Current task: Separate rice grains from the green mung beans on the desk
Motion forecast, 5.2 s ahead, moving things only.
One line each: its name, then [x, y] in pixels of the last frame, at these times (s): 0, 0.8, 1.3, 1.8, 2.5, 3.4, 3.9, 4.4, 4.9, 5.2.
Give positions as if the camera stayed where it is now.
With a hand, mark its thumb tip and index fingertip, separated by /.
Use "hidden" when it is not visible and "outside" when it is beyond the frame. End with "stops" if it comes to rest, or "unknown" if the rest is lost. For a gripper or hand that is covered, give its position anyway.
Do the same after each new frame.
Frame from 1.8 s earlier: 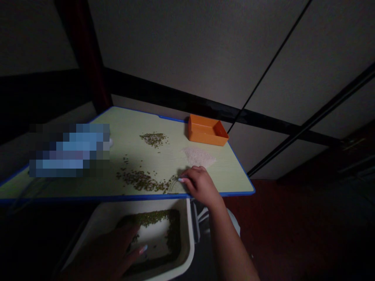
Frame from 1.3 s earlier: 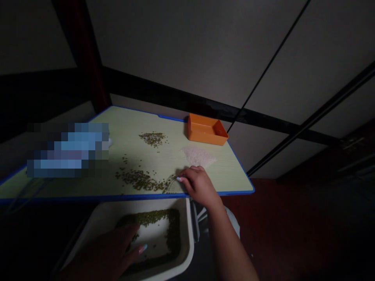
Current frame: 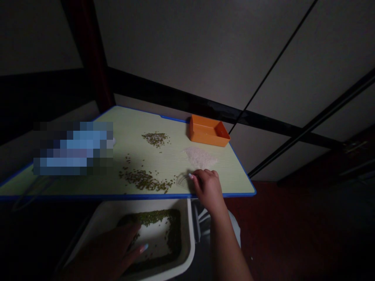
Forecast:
small clear plastic spoon: [185, 177] [181, 172] [183, 176] [181, 179] [180, 178] [177, 180] [176, 181] stops
right hand: [193, 176]/[190, 178] [188, 173]/[187, 175] [189, 175]/[186, 177] [189, 178]/[186, 180] [187, 177]/[185, 179] [184, 178]/[182, 181] [183, 180]/[181, 183] stops

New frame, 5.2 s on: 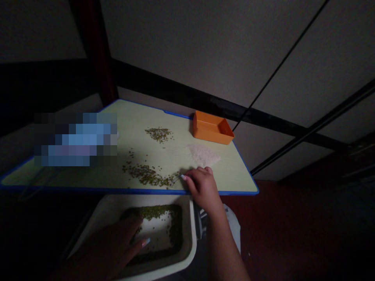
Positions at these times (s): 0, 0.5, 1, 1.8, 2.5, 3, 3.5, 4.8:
small clear plastic spoon: [177, 178] [176, 178] [176, 176] [171, 177] [186, 175] [185, 171] [195, 168] [195, 164]
right hand: [184, 177]/[182, 179] [182, 176]/[181, 179] [182, 175]/[180, 178] [178, 176]/[177, 178] [193, 174]/[192, 181] [192, 171]/[192, 176] [201, 167]/[202, 176] [202, 164]/[202, 170]

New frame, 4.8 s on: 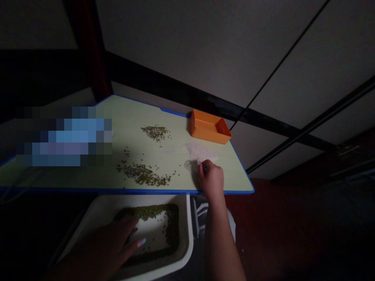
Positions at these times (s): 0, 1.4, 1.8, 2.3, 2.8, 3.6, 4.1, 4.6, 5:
small clear plastic spoon: [193, 164] [177, 160] [177, 166] [177, 176] [176, 180] [176, 169] [192, 164] [186, 157] [167, 162]
right hand: [200, 163]/[199, 169] [182, 157]/[184, 162] [181, 163]/[184, 167] [181, 171]/[185, 177] [181, 177]/[186, 182] [182, 167]/[185, 172] [199, 161]/[200, 168] [192, 156]/[194, 160] [172, 159]/[174, 162]

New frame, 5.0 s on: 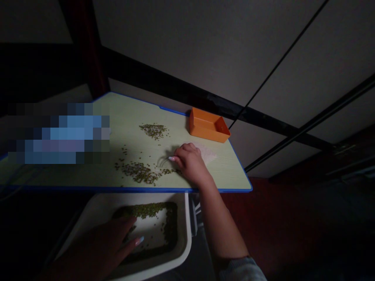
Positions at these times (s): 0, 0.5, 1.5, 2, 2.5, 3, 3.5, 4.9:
small clear plastic spoon: [165, 161] [189, 170] [187, 168] [193, 162] [184, 159] [175, 166] [185, 171] [178, 176]
right hand: [170, 157]/[173, 161] [196, 168]/[197, 176] [194, 166]/[195, 173] [200, 161]/[199, 167] [191, 158]/[191, 163] [184, 163]/[185, 168] [192, 169]/[194, 175] [185, 174]/[187, 181]

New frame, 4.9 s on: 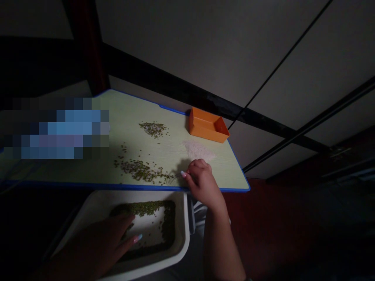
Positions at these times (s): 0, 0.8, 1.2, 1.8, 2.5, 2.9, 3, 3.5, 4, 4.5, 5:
small clear plastic spoon: [177, 175] [175, 168] [176, 171] [168, 168] [169, 175] [170, 173] [169, 173] [182, 170] [181, 171] [180, 172] [182, 174]
right hand: [184, 173]/[186, 180] [182, 167]/[183, 174] [182, 169]/[184, 176] [176, 166]/[177, 171] [176, 170]/[180, 177] [177, 170]/[179, 177] [176, 170]/[179, 177] [190, 169]/[191, 176] [191, 169]/[192, 177] [189, 171]/[191, 179] [190, 172]/[192, 181]

